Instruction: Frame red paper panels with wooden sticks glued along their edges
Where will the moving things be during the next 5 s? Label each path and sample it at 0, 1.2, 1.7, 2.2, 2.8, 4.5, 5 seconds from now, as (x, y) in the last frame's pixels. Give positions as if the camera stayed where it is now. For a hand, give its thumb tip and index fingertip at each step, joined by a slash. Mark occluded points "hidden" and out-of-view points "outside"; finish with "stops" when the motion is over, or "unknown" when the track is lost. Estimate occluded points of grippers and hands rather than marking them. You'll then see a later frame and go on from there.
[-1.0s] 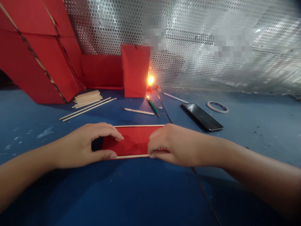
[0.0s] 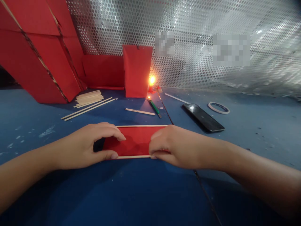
red paper panel with stick frame: (138, 141) (144, 140) (144, 140) (144, 140) (144, 142) (136, 151) (138, 149)
left hand: (118, 155)/(124, 143) (115, 152)/(113, 158) (112, 150)/(111, 158) (114, 150)/(112, 160) (137, 126)/(137, 123) (90, 100)/(88, 96) unknown
right hand: (156, 155)/(160, 164) (176, 153)/(180, 154) (175, 153)/(181, 155) (176, 153)/(182, 156) (188, 115)/(178, 120) (164, 178)/(148, 173) (172, 144)/(163, 143)

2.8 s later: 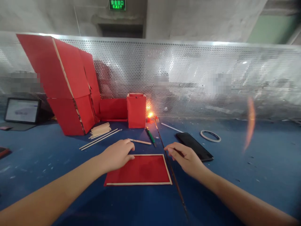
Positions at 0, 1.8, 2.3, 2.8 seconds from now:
red paper panel with stick frame: (139, 169) (130, 176) (131, 173) (131, 173)
left hand: (134, 155)/(134, 153) (102, 133)/(101, 130) unknown
right hand: (169, 148)/(164, 151) (148, 199)/(138, 195) (155, 171)/(149, 170) (148, 202)/(148, 203)

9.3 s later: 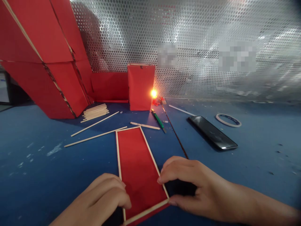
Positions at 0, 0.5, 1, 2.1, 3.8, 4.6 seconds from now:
red paper panel with stick frame: (137, 169) (138, 164) (138, 163) (135, 142) stops
short wooden stick: (147, 212) (146, 201) (146, 202) (147, 182) (124, 109) (127, 110)
right hand: (170, 202)/(158, 185) (168, 193)/(156, 180) (168, 194)/(156, 180) (178, 143)/(173, 142) (159, 91)/(160, 90) (160, 91)/(162, 89)

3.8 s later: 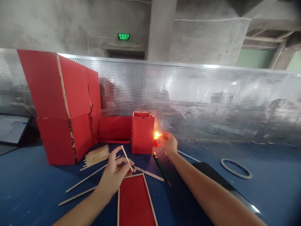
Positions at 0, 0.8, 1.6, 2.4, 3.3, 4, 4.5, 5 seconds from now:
short wooden stick: (127, 159) (130, 159) (131, 159) (130, 159) outside outside outside outside
small glue stick stub: (161, 135) (161, 136) (161, 135) hidden (172, 206) (172, 219) (171, 217) (172, 215)
left hand: (133, 160)/(123, 148) (135, 160)/(126, 150) (135, 161)/(126, 151) (135, 160)/(126, 150) outside outside unknown

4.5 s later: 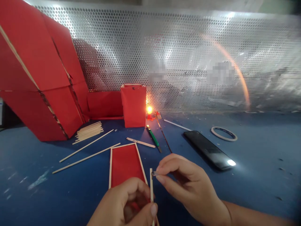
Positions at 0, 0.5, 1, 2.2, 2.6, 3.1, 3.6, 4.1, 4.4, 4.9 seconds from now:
short wooden stick: (149, 198) (151, 199) (152, 201) (144, 184) (144, 183) (142, 181) (140, 179) (139, 178) (133, 171) (142, 193)
small glue stick stub: (155, 173) (156, 171) (156, 170) (151, 190) (151, 196) (149, 206) (148, 209) (153, 182) (156, 178) (159, 172)
right hand: (158, 174)/(158, 177) (159, 173)/(159, 176) (159, 171)/(160, 174) (153, 192)/(152, 198) (154, 195)/(152, 205) (151, 203)/(149, 215) (151, 209)/(149, 221) (155, 191)/(155, 198) (159, 181)/(157, 187) (155, 168)/(157, 182)

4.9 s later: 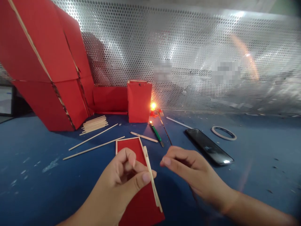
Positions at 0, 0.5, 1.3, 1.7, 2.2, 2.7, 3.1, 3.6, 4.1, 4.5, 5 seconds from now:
red paper panel with stick frame: (135, 172) (135, 172) (132, 182) (132, 183) (132, 183) (132, 183) (131, 184) (131, 183) (132, 185) (132, 183) (133, 182)
short wooden stick: (151, 176) (153, 183) (133, 223) (136, 225) outside outside outside outside outside outside outside
left hand: (153, 170)/(130, 172) (155, 176)/(134, 176) (116, 185)/(122, 175) (117, 194)/(123, 178) (118, 196)/(123, 180) (115, 224)/(126, 181) outside/(128, 184) outside/(129, 186) outside/(129, 184) outside/(128, 184) (117, 224)/(128, 182)
right hand: (161, 157)/(162, 170) (157, 201)/(155, 197) (148, 224)/outside (153, 221)/outside (154, 222)/outside (154, 222)/outside (152, 223)/outside (152, 223)/outside (150, 225)/outside (156, 220)/(156, 217) (160, 213)/(160, 225)

